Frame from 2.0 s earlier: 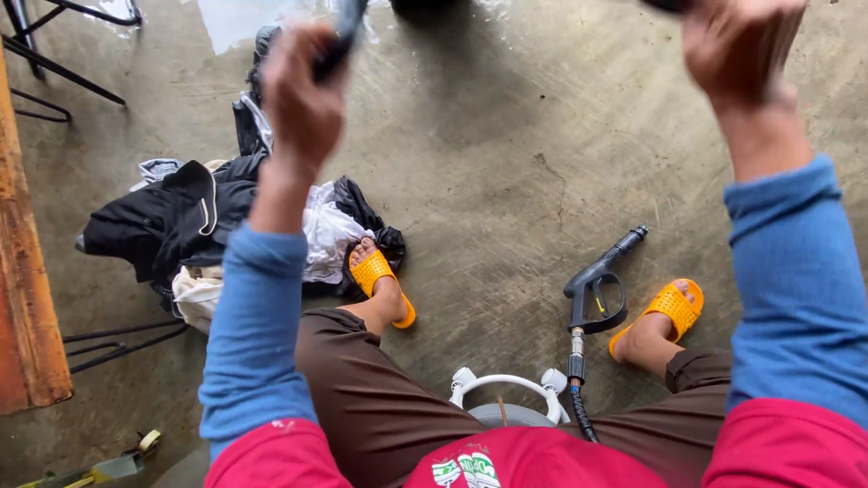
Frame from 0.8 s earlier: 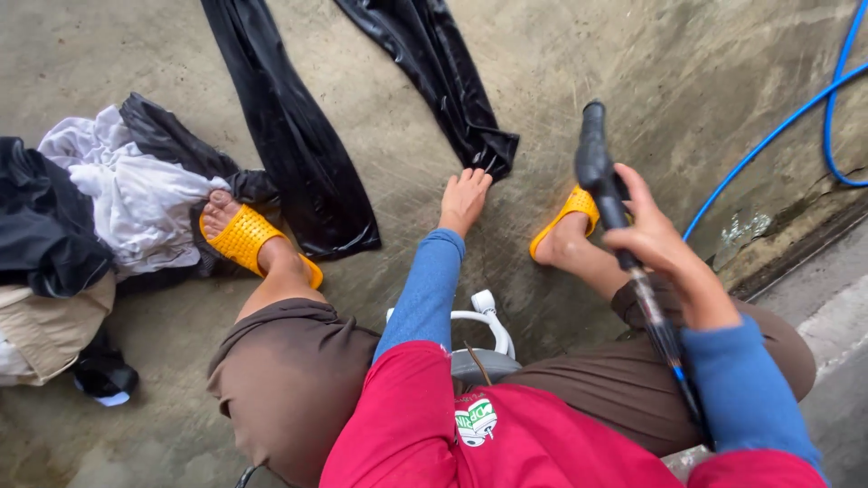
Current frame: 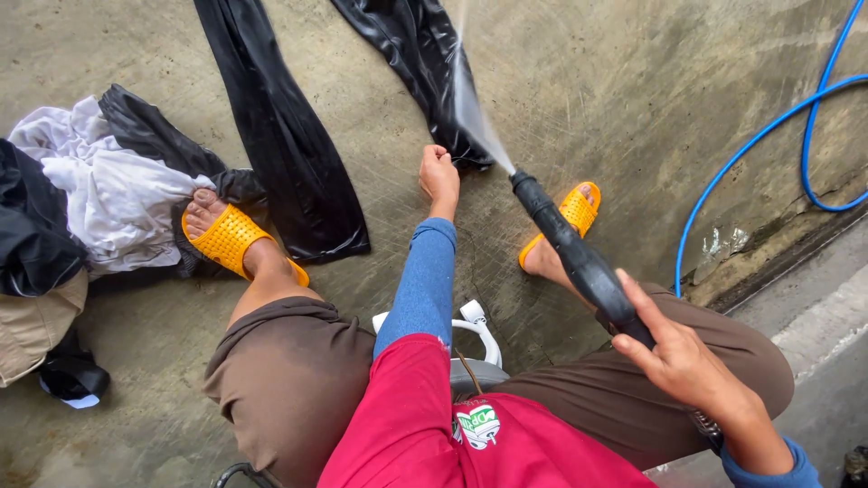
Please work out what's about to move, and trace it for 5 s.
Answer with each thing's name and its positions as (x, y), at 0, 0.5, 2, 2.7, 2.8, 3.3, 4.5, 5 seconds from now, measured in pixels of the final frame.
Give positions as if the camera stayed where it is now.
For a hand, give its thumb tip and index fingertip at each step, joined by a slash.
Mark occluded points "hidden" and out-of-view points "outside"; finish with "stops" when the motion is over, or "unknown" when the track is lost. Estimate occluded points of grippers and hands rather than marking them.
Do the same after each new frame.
black pressure washer gun: (590, 275) (586, 279) (673, 277) (611, 297) (608, 299) (625, 297) (699, 313) (748, 289)
black trousers: (346, 68) (351, 54) (351, 44) (364, 63) (364, 64) (367, 61) (372, 62) (340, 4)
left hand: (445, 151)/(445, 148) (452, 155)/(459, 152) (537, 202)/(540, 204) (469, 164)/(469, 147) (469, 165)/(469, 146) (472, 167)/(475, 145) (496, 161)/(507, 135) (478, 90)/(470, 58)
right hand: (618, 338)/(623, 268) (622, 346)/(620, 281) (693, 359)/(717, 286) (646, 371)/(651, 304) (644, 373)/(648, 306) (659, 376)/(669, 307) (718, 379)/(709, 373) (752, 365)/(745, 329)

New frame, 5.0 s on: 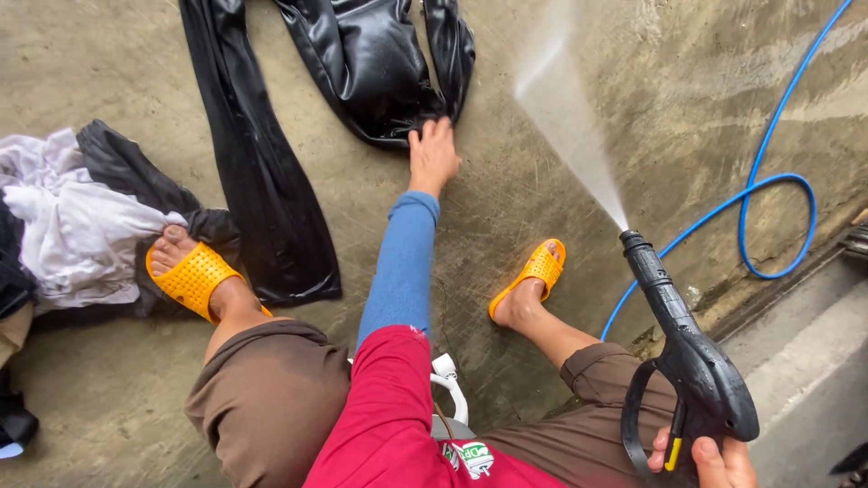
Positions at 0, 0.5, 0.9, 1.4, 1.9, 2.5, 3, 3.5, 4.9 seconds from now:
black pressure washer gun: (694, 363) (662, 389) (653, 394) (608, 435) (577, 425) (556, 411) (600, 409) (587, 355) (540, 375)
black trousers: (332, 75) (342, 162) (343, 171) (359, 173) (365, 179) (365, 183) (363, 176) (356, 165) (354, 155)
left hand: (454, 158)/(449, 131) (437, 236)/(434, 222) (474, 276)/(478, 257) (456, 328)/(460, 311) (454, 329)/(461, 315) (450, 337)/(460, 325) (463, 322)/(467, 305) (463, 324)/(467, 302) (465, 311)/(469, 300)
right hand: (702, 438)/(695, 401) (669, 458)/(645, 447) (664, 468)/(641, 457) outside/(639, 443) outside (586, 471)/(581, 479) (625, 467)/(613, 466) (608, 421)/(593, 403) (566, 442)/(551, 442)

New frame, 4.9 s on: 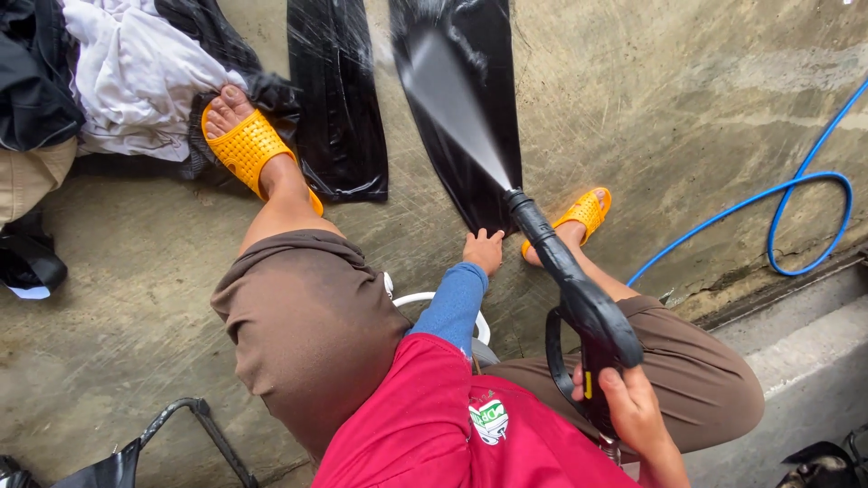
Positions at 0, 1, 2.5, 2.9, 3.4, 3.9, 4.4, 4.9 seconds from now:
black pressure washer gun: (586, 305) (634, 313) (580, 351) (583, 359) (598, 361) (591, 335) (551, 332) (555, 321)
black trousers: (414, 61) (413, 43) (464, 59) (463, 60) (471, 54) (396, 117) (397, 126) (400, 124)
left hand: (495, 248)/(499, 238) (520, 207)/(533, 197) (427, 189)/(441, 181) (430, 182)/(440, 177) (449, 208)/(450, 211) (454, 231)/(452, 210) (461, 248)/(456, 226) (453, 232)/(452, 228)
right hand: (604, 367)/(584, 368) (648, 372)/(627, 369) (609, 414)/(613, 359) (609, 421)/(611, 367) (620, 427)/(608, 421) (614, 405)/(595, 408) (581, 383)/(573, 378) (582, 373)/(574, 375)

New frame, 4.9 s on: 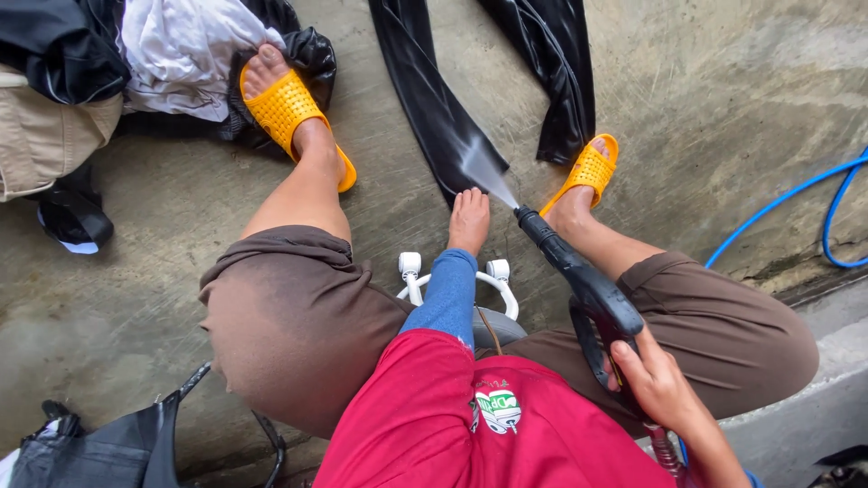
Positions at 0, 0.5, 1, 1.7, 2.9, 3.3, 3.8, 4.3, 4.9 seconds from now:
black pressure washer gun: (591, 291) (604, 281) (607, 273) (626, 298) (607, 270) (639, 268) (619, 246) (608, 241) (604, 272)
black trousers: (434, 88) (425, 56) (460, 34) (451, 55) (465, 47) (466, 56) (489, 59) (487, 47) (472, 31)
left hand: (484, 203)/(483, 199) (481, 176)/(485, 172) (486, 236)/(501, 232) (518, 208)/(507, 177) (502, 252)/(499, 218) (499, 201)/(501, 173) (517, 236)/(521, 193) (482, 219)/(497, 180) (489, 242)/(487, 219)
right hand: (618, 346)/(609, 348) (632, 343)/(618, 344) (625, 340)/(603, 347) (648, 361)/(629, 367) (627, 326)/(614, 326) (654, 326)/(629, 321) (636, 307)/(610, 314) (627, 286)/(615, 273) (626, 320)/(611, 319)

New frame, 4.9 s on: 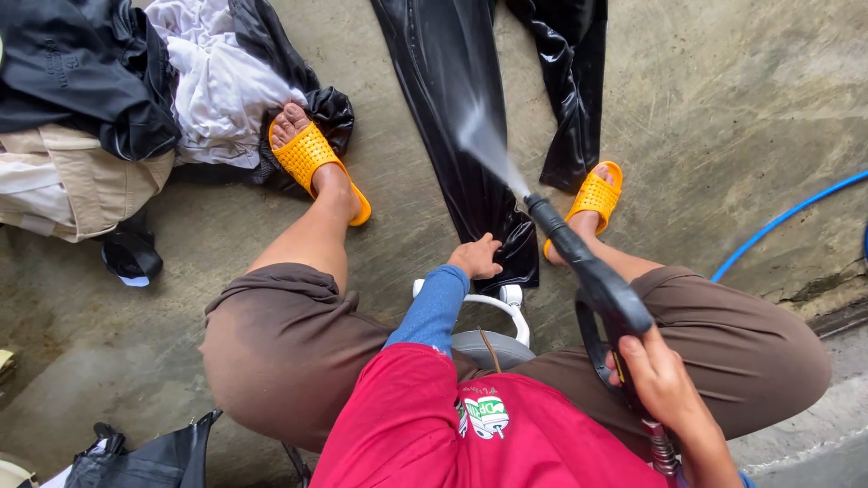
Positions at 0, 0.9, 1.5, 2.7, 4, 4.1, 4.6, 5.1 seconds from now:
black pressure washer gun: (605, 291) (551, 219) (613, 243) (728, 279) (718, 284) (703, 299) (664, 294) (677, 300)
black trousers: (475, 75) (469, 46) (476, 60) (486, 55) (473, 75) stops
left hand: (500, 267)/(499, 244) (505, 258)/(508, 216) (509, 270)/(497, 252) (561, 177)/(581, 159) (537, 227)/(550, 210) stops
right hand: (628, 338)/(615, 339) (583, 272)/(567, 280) (640, 301)/(618, 295) (745, 339)/(696, 354) (737, 348)/(690, 362) (726, 355)/(693, 368) (690, 348)/(657, 368) (702, 345)/(676, 358)

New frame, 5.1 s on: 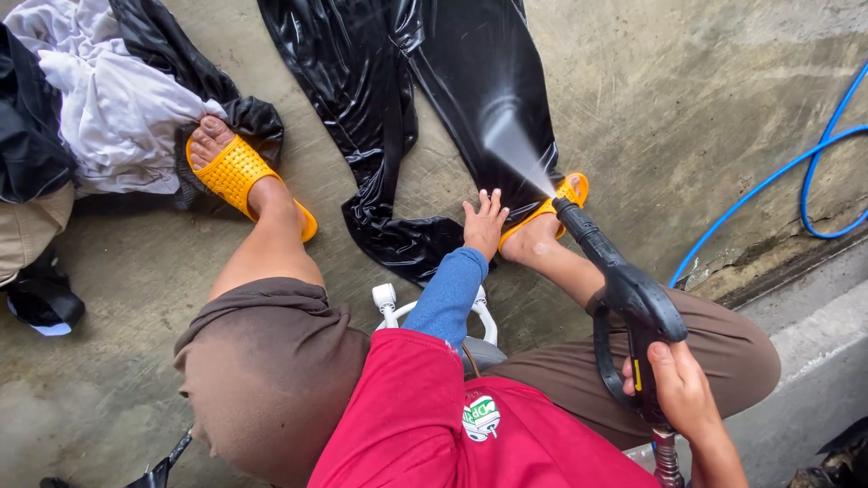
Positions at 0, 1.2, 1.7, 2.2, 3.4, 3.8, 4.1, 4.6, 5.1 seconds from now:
black pressure washer gun: (632, 298) (665, 295) (651, 260) (687, 242) (590, 275) (616, 272) (640, 250) (634, 222) (659, 243)
black trousers: (411, 75) (415, 70) (405, 60) (406, 84) (402, 97) (401, 93) stops
left hand: (493, 230)/(506, 208) (499, 240)/(500, 227) (498, 195)/(510, 174) (500, 262)/(508, 229) (491, 257)/(505, 218) (485, 252)/(502, 222) (487, 262)/(500, 227) (493, 229)/(501, 196) (492, 281)/(496, 246)
right hand: (657, 343)/(634, 355) (685, 347)/(646, 363) (678, 311)/(657, 323) (698, 304)/(651, 324) (623, 325)/(607, 328) (641, 325)/(616, 340) (659, 311)/(624, 318) (653, 269)/(638, 272) (669, 311)/(628, 321)

